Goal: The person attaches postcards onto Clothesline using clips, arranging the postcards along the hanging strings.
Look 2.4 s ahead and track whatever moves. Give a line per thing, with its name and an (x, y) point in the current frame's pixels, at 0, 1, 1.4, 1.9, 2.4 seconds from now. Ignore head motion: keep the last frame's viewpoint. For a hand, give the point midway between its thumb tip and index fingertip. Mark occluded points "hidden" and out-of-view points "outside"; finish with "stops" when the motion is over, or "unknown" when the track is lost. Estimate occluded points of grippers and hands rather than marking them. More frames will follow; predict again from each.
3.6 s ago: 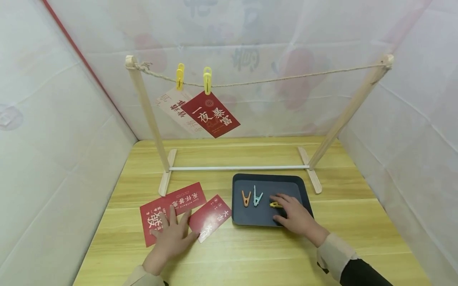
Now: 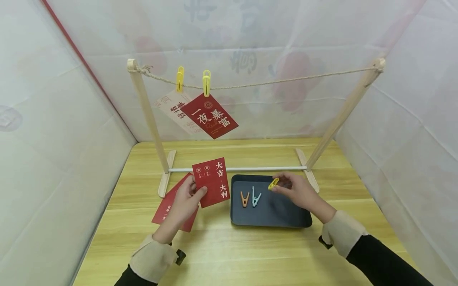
red postcard reading 大吉大利: (211, 182) (221, 160) (226, 149) (229, 139) (231, 134)
yellow clothespin: (274, 184) (270, 131) (266, 120) (260, 99) (250, 82)
left hand: (207, 184) (219, 160) (222, 151) (226, 142) (227, 137)
right hand: (276, 186) (274, 132) (271, 118) (266, 96) (257, 75)

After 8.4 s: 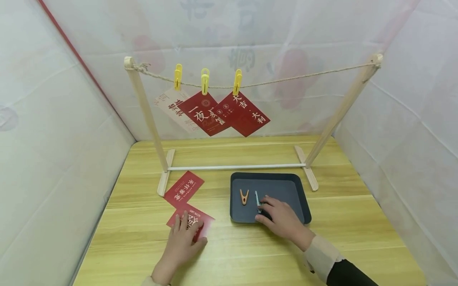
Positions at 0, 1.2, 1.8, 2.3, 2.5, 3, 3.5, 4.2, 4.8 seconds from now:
red postcard with large 發 character: (190, 222) (200, 228) (205, 231) (205, 224) (203, 221) (205, 211) (216, 200) (237, 172) (255, 144)
light blue clothespin: (258, 203) (263, 205) (264, 205) (263, 205) (262, 203) (264, 195) (276, 175) (284, 140) (289, 91)
left hand: (206, 234) (197, 227) (196, 225) (195, 214) (192, 209) (192, 203) (206, 195) (226, 166) (245, 133)
right hand: (260, 216) (263, 207) (263, 206) (264, 208) (263, 205) (264, 197) (276, 175) (283, 135) (288, 82)

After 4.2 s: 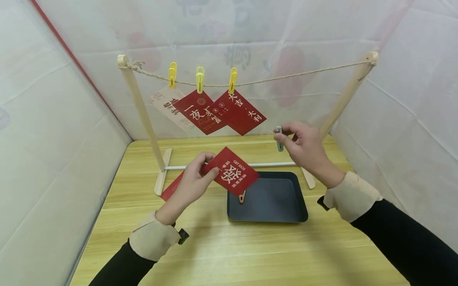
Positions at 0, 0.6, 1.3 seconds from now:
red postcard with large 發 character: (232, 171) (250, 143) (258, 122)
light blue clothespin: (279, 138) (283, 89) (280, 67)
left hand: (222, 165) (241, 132) (247, 116)
right hand: (279, 134) (284, 80) (279, 54)

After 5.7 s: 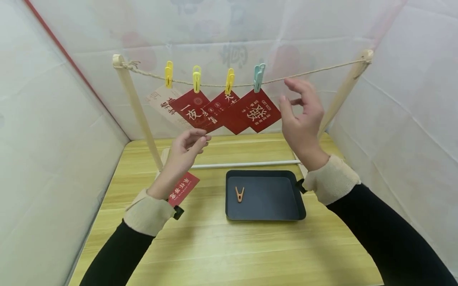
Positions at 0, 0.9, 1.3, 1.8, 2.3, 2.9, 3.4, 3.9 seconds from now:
red postcard reading 永怀善意: (180, 190) (178, 186) (179, 199) (186, 212) (188, 212) (185, 216) stops
orange clothespin: (240, 195) (240, 195) (237, 198) hidden hidden (247, 212) (248, 212) (251, 210)
left hand: (208, 136) (189, 202) (187, 218) (189, 218) (185, 214) stops
right hand: (289, 85) (237, 196) (237, 210) (242, 212) (245, 211) (248, 213) (243, 218) (246, 214)

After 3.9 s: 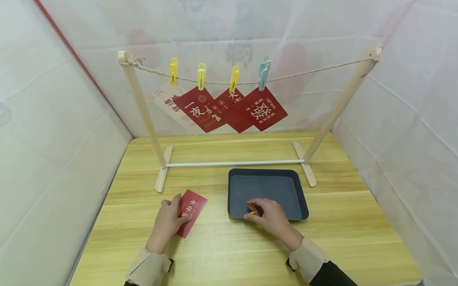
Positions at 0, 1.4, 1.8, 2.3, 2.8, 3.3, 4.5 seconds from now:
red postcard reading 永怀善意: (188, 213) (213, 191) (228, 179) (252, 164) (266, 143) (278, 126) (289, 110)
orange clothespin: (253, 209) (276, 204) (289, 197) (302, 164) (313, 133) (321, 91) (305, 73)
left hand: (186, 208) (208, 193) (223, 180) (245, 165) (258, 142) (270, 127) (279, 114)
right hand: (248, 213) (272, 202) (283, 191) (298, 167) (311, 127) (319, 85) (306, 60)

